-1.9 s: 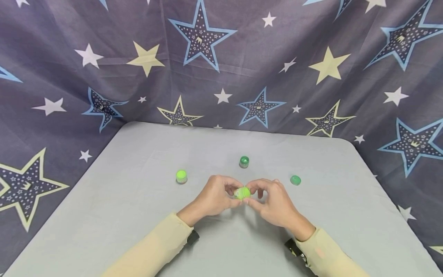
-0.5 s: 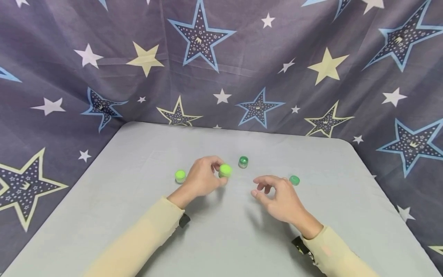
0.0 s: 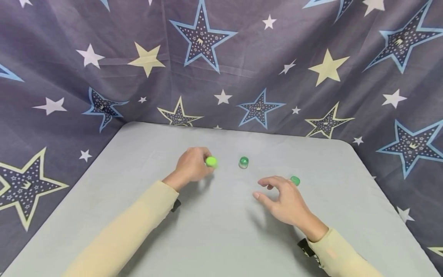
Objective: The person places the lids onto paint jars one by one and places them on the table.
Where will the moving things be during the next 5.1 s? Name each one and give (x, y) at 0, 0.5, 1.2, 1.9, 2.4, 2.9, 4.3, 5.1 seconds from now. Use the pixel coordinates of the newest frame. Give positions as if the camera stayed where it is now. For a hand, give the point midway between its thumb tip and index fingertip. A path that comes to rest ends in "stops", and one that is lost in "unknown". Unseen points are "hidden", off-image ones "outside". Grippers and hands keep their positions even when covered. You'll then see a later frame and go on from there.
small paint jar with lime-green lid: (211, 162) (202, 163) (199, 168) stops
left hand: (206, 165) (196, 165) (202, 165) (220, 165) (230, 164) (233, 162) (237, 162) (237, 164)
right hand: (250, 187) (251, 190) (251, 190) (255, 188) (258, 187) (264, 184) (271, 183) (270, 183)

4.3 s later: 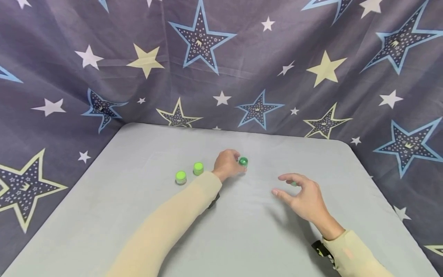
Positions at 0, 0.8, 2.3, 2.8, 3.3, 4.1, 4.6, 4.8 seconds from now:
small dark green paint jar: (243, 162) (242, 162) (247, 173) (244, 179) (245, 184) (246, 191) stops
left hand: (236, 162) (237, 165) (242, 176) (238, 182) (240, 188) (241, 194) (242, 198) (242, 198)
right hand: (270, 183) (270, 183) (273, 181) (275, 179) (280, 176) (287, 177) stops

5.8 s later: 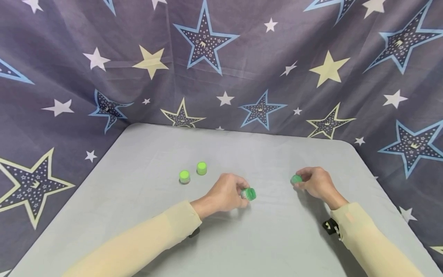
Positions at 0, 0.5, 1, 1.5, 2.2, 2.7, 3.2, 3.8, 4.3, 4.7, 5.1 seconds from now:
small dark green paint jar: (248, 194) (248, 194) (245, 194) (241, 194) (238, 195) stops
dark green jar lid: (296, 179) (292, 177) (285, 178) (279, 178) (269, 182) (263, 186) (258, 189) (252, 189) (249, 191) stops
left hand: (243, 198) (242, 199) (239, 198) (236, 198) (233, 199) stops
right hand: (289, 178) (285, 177) (277, 178) (270, 179) (261, 183) (255, 186) (251, 189) (245, 190) (242, 192) stops

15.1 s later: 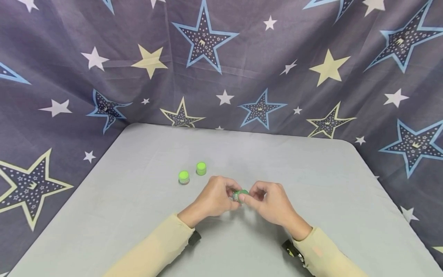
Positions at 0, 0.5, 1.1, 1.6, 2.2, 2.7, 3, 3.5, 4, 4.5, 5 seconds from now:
small dark green paint jar: (237, 196) (238, 195) (238, 196) (238, 195) (239, 195) (239, 196) (238, 195) (239, 195) (238, 192) (228, 186) (219, 188)
dark green jar lid: (244, 194) (244, 195) (244, 195) (244, 194) (244, 194) (244, 196) (244, 194) (244, 194) (242, 191) (230, 185) (220, 186)
left hand: (236, 199) (236, 198) (236, 199) (236, 199) (235, 198) (236, 198) (236, 198) (236, 198) (234, 195) (224, 188) (215, 190)
right hand: (240, 198) (238, 194) (237, 196) (238, 197) (238, 193) (238, 195) (237, 195) (238, 196) (240, 188) stops

